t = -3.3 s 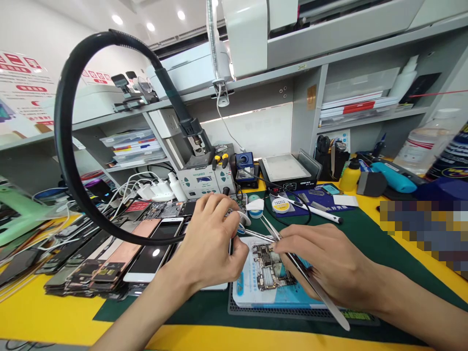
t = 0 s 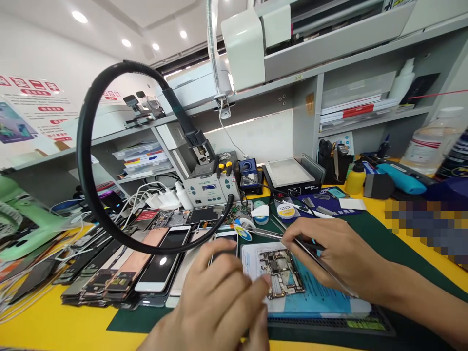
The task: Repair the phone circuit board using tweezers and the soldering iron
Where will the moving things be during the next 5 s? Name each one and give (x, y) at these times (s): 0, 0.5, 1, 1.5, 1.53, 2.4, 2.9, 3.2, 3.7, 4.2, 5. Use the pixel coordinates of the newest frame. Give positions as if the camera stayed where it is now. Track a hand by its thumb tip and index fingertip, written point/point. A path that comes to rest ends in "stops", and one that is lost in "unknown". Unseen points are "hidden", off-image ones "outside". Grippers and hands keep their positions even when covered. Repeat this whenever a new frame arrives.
flat steel tweezers with holes: (316, 259) (314, 258) (312, 258) (312, 259) (312, 259) (311, 258) (312, 258) (311, 259) (311, 259) (309, 256) (306, 255)
left hand: (256, 301)/(270, 289) (266, 313)/(267, 268) (266, 312)/(268, 267) (273, 320)/(273, 272) (273, 321)/(273, 272) (276, 339)/(280, 290) outside/(287, 291) outside/(288, 290) (272, 337)/(273, 288) (266, 332)/(270, 285) (283, 335)/(287, 280)

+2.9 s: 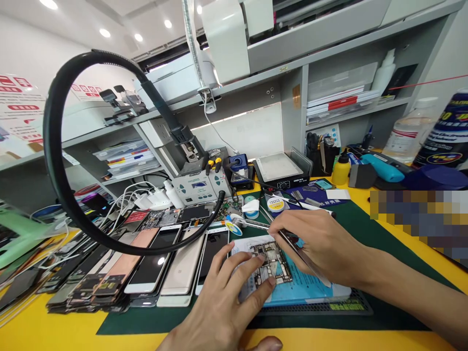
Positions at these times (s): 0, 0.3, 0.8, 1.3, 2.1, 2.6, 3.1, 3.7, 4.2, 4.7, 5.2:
flat steel tweezers with holes: (296, 249) (296, 249) (295, 249) (293, 246) (291, 246) (291, 247) (290, 242) (294, 242) (307, 263) (305, 267) (296, 221)
slim pointed metal tweezers: (276, 232) (276, 232) (276, 232) (274, 231) (272, 232) (273, 232) (274, 231) (275, 230) (283, 255) (283, 256) (269, 253)
left hand: (276, 340)/(275, 281) (277, 340)/(275, 280) (259, 325)/(260, 280) (255, 321)/(258, 277) (270, 323)/(274, 271) (258, 317)/(262, 273) (259, 304)/(260, 261) (221, 269)/(229, 267) (194, 204)/(197, 214) (196, 202)/(198, 214) (219, 224)/(220, 234)
right hand: (282, 234)/(273, 238) (282, 235)/(273, 238) (281, 234)/(274, 239) (277, 234)/(272, 237) (276, 234)/(270, 237) (276, 234)/(271, 237) (277, 234)/(272, 238) (276, 232)/(273, 236) (290, 252)/(284, 260) (290, 255)/(281, 262) (263, 222)/(267, 223)

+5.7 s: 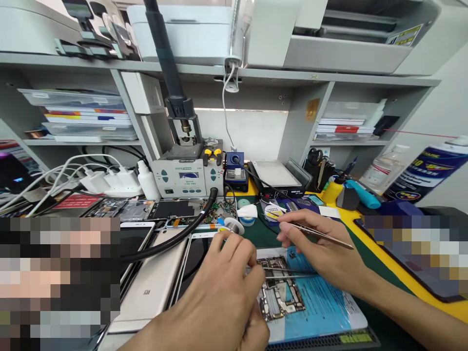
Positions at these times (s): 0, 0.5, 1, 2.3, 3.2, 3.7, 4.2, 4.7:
flat steel tweezers with holes: (313, 231) (315, 242) (317, 246) (331, 235) (317, 251) (314, 246) stops
left hand: (247, 302)/(254, 301) (246, 287)/(249, 293) (246, 284)/(248, 296) (243, 287)/(247, 302) (247, 289)/(249, 305) (247, 288)/(248, 306) (250, 288)/(250, 306) (250, 291)/(250, 307)
right hand: (282, 225)/(277, 225) (287, 231)/(280, 227) (288, 235)/(281, 231) (309, 227)/(302, 256) (290, 248)/(304, 280) stops

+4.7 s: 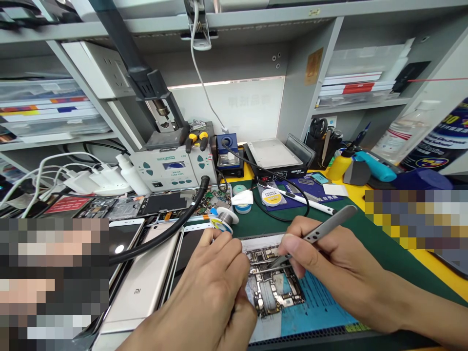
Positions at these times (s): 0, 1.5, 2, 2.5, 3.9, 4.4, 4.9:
flat steel tweezers with holes: (314, 237) hidden hidden (325, 234) (328, 253) (320, 252) (318, 252)
left hand: (241, 287)/(241, 305) (168, 236)/(158, 261) (163, 245)/(153, 272) (177, 263)/(162, 280) (235, 281)/(238, 281) (236, 274)/(239, 280) (235, 277)/(239, 282)

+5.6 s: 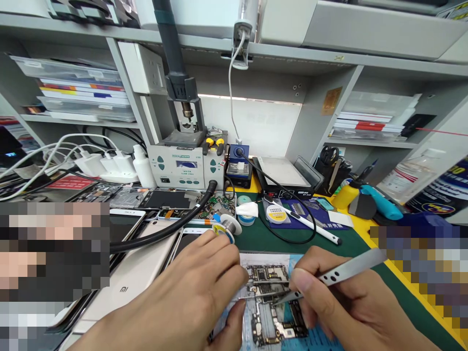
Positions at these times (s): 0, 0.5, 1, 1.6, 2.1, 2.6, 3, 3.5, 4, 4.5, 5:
flat steel tweezers with holes: (329, 278) (330, 278) (330, 278) (330, 279) (337, 281) (337, 282) (335, 278) (337, 269) (340, 271) (340, 286) (347, 300)
left hand: (235, 292)/(238, 300) (234, 294)/(240, 298) (236, 296)/(242, 299) (237, 296)/(240, 299) (242, 306)/(241, 305) outside/(253, 283) (263, 350)/(255, 290) (258, 347)/(257, 284) (255, 343)/(258, 284) (256, 343)/(258, 287) (256, 344)/(256, 291)
right hand: (290, 270)/(304, 314) (288, 269)/(302, 311) (290, 269)/(304, 312) (290, 267)/(303, 310) (296, 270)/(311, 317) (298, 273)/(314, 317) (290, 274)/(304, 308) (297, 266)/(318, 311) (299, 265)/(323, 312) (297, 284)/(310, 316) (301, 300)/(305, 322)

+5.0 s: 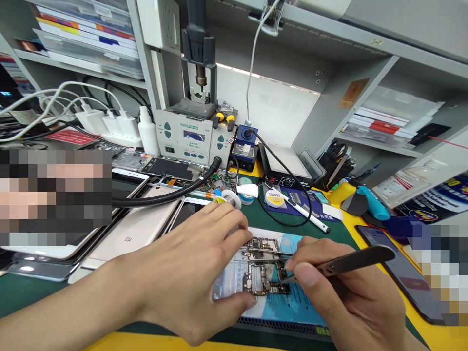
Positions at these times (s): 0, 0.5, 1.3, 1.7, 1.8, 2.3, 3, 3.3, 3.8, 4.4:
flat steel tweezers with holes: (334, 267) (330, 265) (327, 259) (327, 265) (326, 266) (325, 261) (331, 261) (324, 256) (332, 266) (341, 272)
right hand: (292, 264)/(292, 281) (290, 264)/(287, 279) (316, 261)/(287, 261) (335, 265)/(308, 259) (328, 269)/(314, 267) (328, 266)/(297, 263) (292, 264)/(281, 254) (297, 258)/(285, 252) (305, 252)/(307, 281) (302, 252)/(296, 266)

